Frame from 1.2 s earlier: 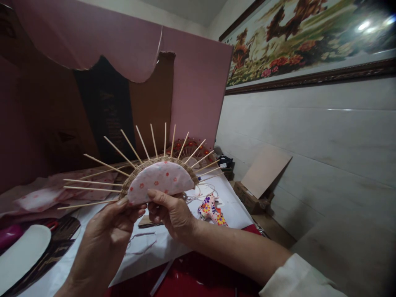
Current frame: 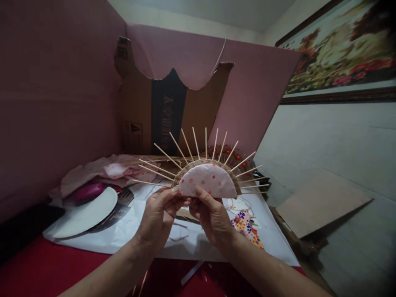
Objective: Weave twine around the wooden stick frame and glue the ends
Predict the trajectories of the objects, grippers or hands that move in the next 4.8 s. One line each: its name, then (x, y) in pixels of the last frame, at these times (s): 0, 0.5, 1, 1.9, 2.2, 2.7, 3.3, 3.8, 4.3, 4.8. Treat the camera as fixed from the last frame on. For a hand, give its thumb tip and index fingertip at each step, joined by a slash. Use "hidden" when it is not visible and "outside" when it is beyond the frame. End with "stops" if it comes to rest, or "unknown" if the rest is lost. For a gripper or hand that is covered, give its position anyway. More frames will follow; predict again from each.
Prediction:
semicircular stick frame with pink dotted fabric: (207, 177) (206, 179) (205, 179) (205, 179) (205, 179) (200, 182) (197, 187) (180, 168) (173, 171) (159, 167)
left hand: (181, 187)/(182, 190) (180, 187)/(182, 190) (177, 186)/(183, 188) (180, 188)/(184, 191) (185, 186)/(189, 189) (176, 183)/(176, 180) (175, 181)/(175, 181) (153, 167)/(155, 170) (178, 180)/(181, 180) (166, 172)/(164, 169)
right hand: (197, 187)/(196, 192) (197, 187)/(196, 193) (197, 187)/(194, 192) (197, 187)/(195, 194) (199, 185)/(197, 193) (185, 199)/(187, 194) (185, 203)/(185, 197) (202, 195)/(193, 201) (199, 186)/(191, 195) (178, 202)/(189, 212)

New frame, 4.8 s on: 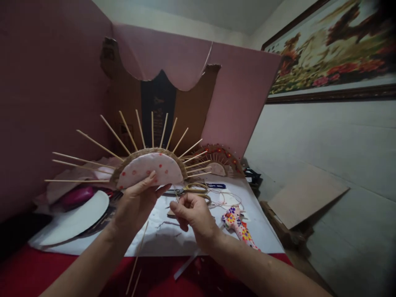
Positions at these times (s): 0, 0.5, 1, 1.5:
semicircular stick frame with pink dotted fabric: (150, 167) (156, 172) (156, 174) (156, 182)
left hand: (156, 172)/(155, 170) (162, 180)/(161, 176) (167, 182)/(167, 172) (160, 185)/(160, 170)
right hand: (169, 201)/(180, 210) (156, 225)/(165, 228) (170, 216)/(171, 220) (157, 242)/(169, 241)

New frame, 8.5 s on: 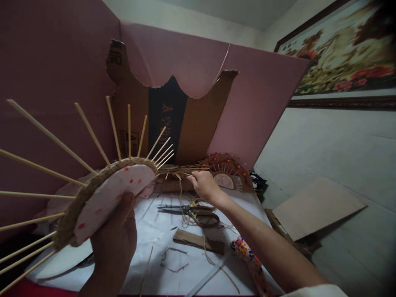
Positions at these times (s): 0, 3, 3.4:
semicircular stick frame with pink dotted fabric: (108, 198) (110, 195) (122, 192)
left hand: (135, 190)/(111, 183) (138, 189)/(113, 181) (144, 189)/(130, 189)
right hand: (190, 177)/(192, 182) (192, 196)/(193, 200) (188, 189)/(191, 185)

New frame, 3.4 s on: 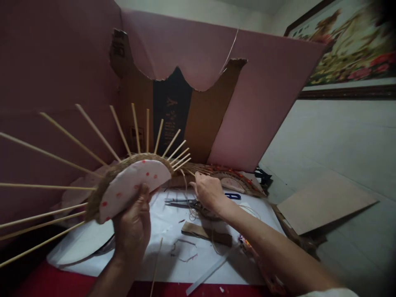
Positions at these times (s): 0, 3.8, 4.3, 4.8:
woven fan with red beads: (234, 181) (224, 178) stops
right hand: (194, 183)/(197, 179) (235, 187)/(235, 183) (241, 178)/(243, 177) (237, 172)/(240, 172)

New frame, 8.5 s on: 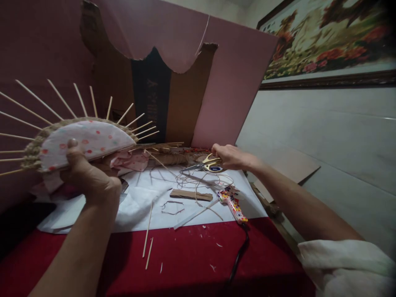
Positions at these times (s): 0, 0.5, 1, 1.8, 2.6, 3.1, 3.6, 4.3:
semicircular stick frame with pink dotted fabric: (84, 142) (84, 140) (92, 142) (132, 143) (132, 145) (113, 144) (133, 140) (81, 132)
gold-handled scissors: (204, 165) (176, 194) (158, 191) stops
strand of twine: (194, 181) (194, 181) (194, 181) (180, 174) (179, 156) (202, 134) (184, 151) (193, 166)
left hand: (77, 143)/(63, 150) (79, 146)/(60, 157) (86, 143)/(80, 155) (116, 145)/(124, 140) (115, 146)/(121, 137) (99, 145)/(103, 140) (118, 141)/(125, 134) (60, 139)/(62, 135)
right hand: (220, 162)/(213, 156) (195, 203)/(191, 191) (170, 187)/(167, 187) (175, 159)/(174, 161) (172, 158)/(171, 158) (218, 130)/(220, 135) (188, 142)/(192, 144) (206, 143)/(207, 148)

